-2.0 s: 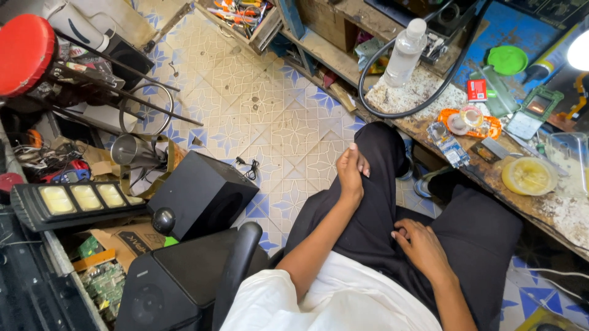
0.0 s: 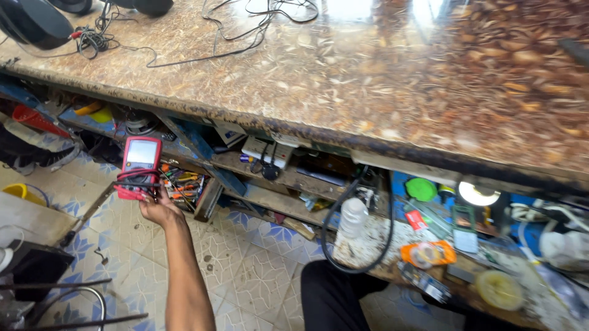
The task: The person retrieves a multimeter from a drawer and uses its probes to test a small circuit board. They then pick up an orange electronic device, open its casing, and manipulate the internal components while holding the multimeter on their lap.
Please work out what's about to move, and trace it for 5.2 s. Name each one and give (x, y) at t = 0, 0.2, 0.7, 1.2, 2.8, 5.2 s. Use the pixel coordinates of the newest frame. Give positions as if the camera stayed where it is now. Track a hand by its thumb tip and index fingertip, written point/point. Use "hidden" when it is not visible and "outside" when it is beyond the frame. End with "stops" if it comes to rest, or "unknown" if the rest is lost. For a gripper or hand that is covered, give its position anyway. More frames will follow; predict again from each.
red digital multimeter: (140, 168) (164, 211) outside outside outside outside
red test probe with lead: (132, 192) (162, 260) outside outside outside outside
black test probe with lead: (133, 184) (171, 239) outside outside hidden hidden
left hand: (144, 193)/(136, 188) (179, 248)/(172, 236) outside outside outside outside
right hand: (380, 323)/outside outside outside outside outside outside

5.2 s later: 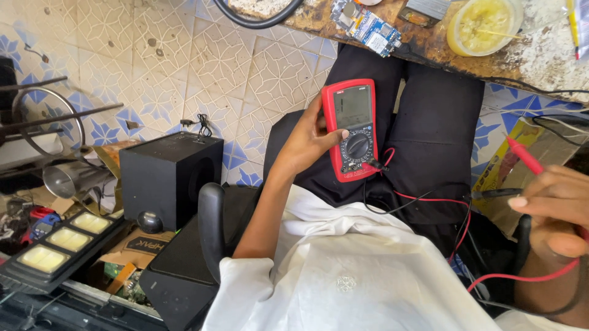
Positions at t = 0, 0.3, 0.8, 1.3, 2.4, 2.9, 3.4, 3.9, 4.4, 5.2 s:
red test probe with lead: (527, 158) (492, 144) (478, 180) (465, 177) (480, 178) (440, 219) (509, 109) (470, 33) (452, 35) (436, 41)
black test probe with lead: hidden (510, 224) (478, 216) (456, 211) (479, 203) (406, 190) (365, 77) (327, 37) (325, 38) (332, 34)
left hand: (345, 131)/(335, 88) (337, 127)/(322, 90) (345, 140)/(325, 102) (349, 143)/(349, 144) (383, 162)/(360, 150) (402, 187)/(417, 170) (347, 103)/(351, 85) (328, 43)/(326, 34) (342, 36)/(351, 29) (350, 34)/(358, 21)
right hand: (563, 250)/(513, 202) (477, 216)/(465, 183) (445, 190)/(436, 180) (421, 186)/(422, 176) (446, 178)/(434, 171) (422, 256)/(398, 236) (489, 120)/(477, 94) (435, 24)/(430, 3) (410, 29)/(412, 24) (404, 27)/(405, 24)

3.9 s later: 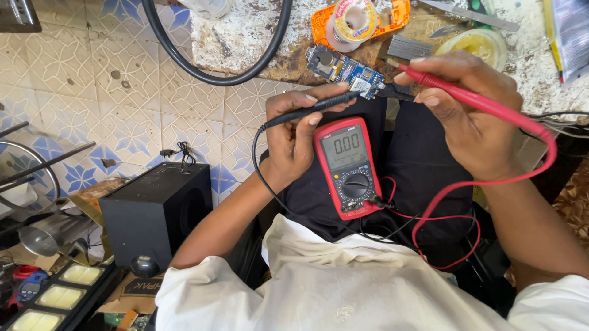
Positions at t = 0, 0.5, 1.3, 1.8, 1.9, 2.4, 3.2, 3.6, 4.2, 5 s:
red test probe with lead: (469, 97) (432, 92) (406, 98) (397, 100) (397, 100) (399, 101) stops
black test probe with lead: (313, 108) (311, 105) (317, 96) stops
left hand: (314, 114)/(311, 104) (328, 102)/(337, 95) (336, 95)/(343, 81) (335, 95)/(344, 81) (335, 94)/(344, 80) (335, 93)/(344, 79) (335, 96)/(346, 85) stops
right hand: (430, 91)/(419, 62) (400, 90)/(400, 79) (393, 84)/(392, 77) (389, 85)/(389, 77) (388, 85)/(388, 77) (389, 85)/(389, 76) (387, 88)/(389, 83) stops

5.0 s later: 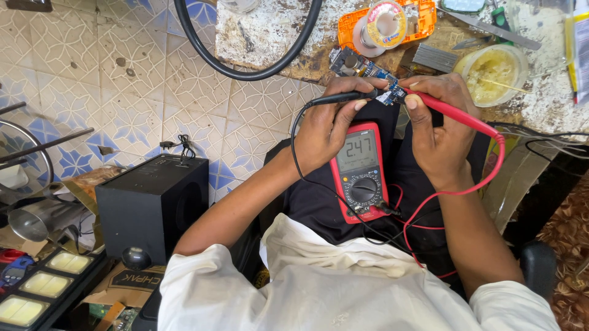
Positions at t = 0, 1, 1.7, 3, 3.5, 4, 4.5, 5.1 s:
red test probe with lead: (451, 110) (405, 203) stops
black test probe with lead: (342, 97) hidden (390, 217) stops
small phone circuit board: (368, 74) (368, 74) (368, 74) (363, 83) (363, 79) (375, 42) (387, 5) outside
orange phone casing: (389, 24) (389, 24) (389, 24) (389, 24) (389, 24) (389, 24) outside outside
solder spool with yellow label: (381, 28) (381, 28) outside outside stops
thin black charging cable: (525, 129) (525, 129) (525, 129) (491, 128) (495, 141) (509, 183) (526, 233) (526, 233)
left hand: (358, 101)/(371, 91) (389, 182)/(396, 183) (304, 16)/outside (367, 112)/(388, 96) (365, 111)/(386, 96) (391, 53)/(407, 23) (382, 24)/outside (389, 7)/(376, 1)
right hand: (412, 96)/(412, 92) (451, 156)/(451, 136) (452, 70)/(446, 43) (396, 107)/(400, 93) (397, 109)/(401, 105) (390, 146)/(391, 132) (416, 175)/(414, 158) (435, 203)/(431, 191)

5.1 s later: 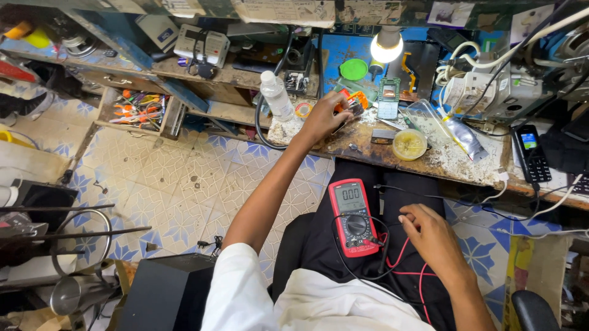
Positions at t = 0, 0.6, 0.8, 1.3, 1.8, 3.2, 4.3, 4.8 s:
small phone circuit board: (347, 106) (340, 157) (344, 165) (344, 128) (333, 118) (336, 162) (351, 191) (346, 201)
orange phone casing: (355, 101) (346, 148) (350, 154) (343, 115) (337, 112) (330, 156) (340, 185) (333, 192)
left hand: (352, 115)/(345, 112) (337, 148)/(334, 155) (339, 155)/(338, 161) (338, 121)/(335, 124) (329, 109)/(328, 114) (316, 161)/(322, 160) (327, 191)/(330, 182) (323, 197)/(326, 189)
right hand: (402, 220)/(399, 215) (392, 230)/(387, 224) (381, 206)/(375, 193) (357, 139)/(350, 134) (349, 137)/(346, 123) (330, 180)/(341, 154) (352, 203)/(356, 179) (348, 213)/(349, 191)

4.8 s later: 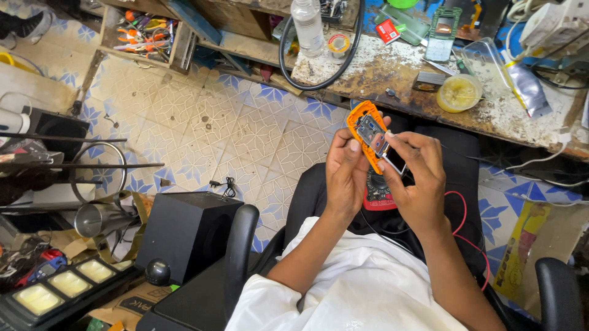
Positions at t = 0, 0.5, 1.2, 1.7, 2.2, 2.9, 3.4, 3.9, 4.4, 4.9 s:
small phone circuit board: (382, 145) (396, 147) (402, 149) (399, 155) (399, 151) (396, 155) (395, 161) (401, 158) stops
orange phone casing: (368, 135) (380, 140) (388, 142) (392, 144) (390, 145) (386, 147) (383, 143) (390, 147) stops
left hand: (358, 139)/(361, 131) (368, 149)/(367, 140) (376, 150)/(376, 139) (377, 148)/(381, 138) (386, 160)/(381, 153) (371, 156)/(374, 146) (370, 150)/(383, 126) (374, 156)/(385, 137) (379, 158)/(386, 145) (380, 159)/(385, 145)
right hand: (382, 159)/(388, 135) (400, 160)/(408, 133) (403, 166)/(414, 141) (394, 166)/(407, 146) (399, 167)/(410, 143) (393, 174)/(411, 151) (387, 177)/(401, 162) (393, 172)/(408, 157) (394, 170)/(407, 154) (396, 169)/(404, 153)

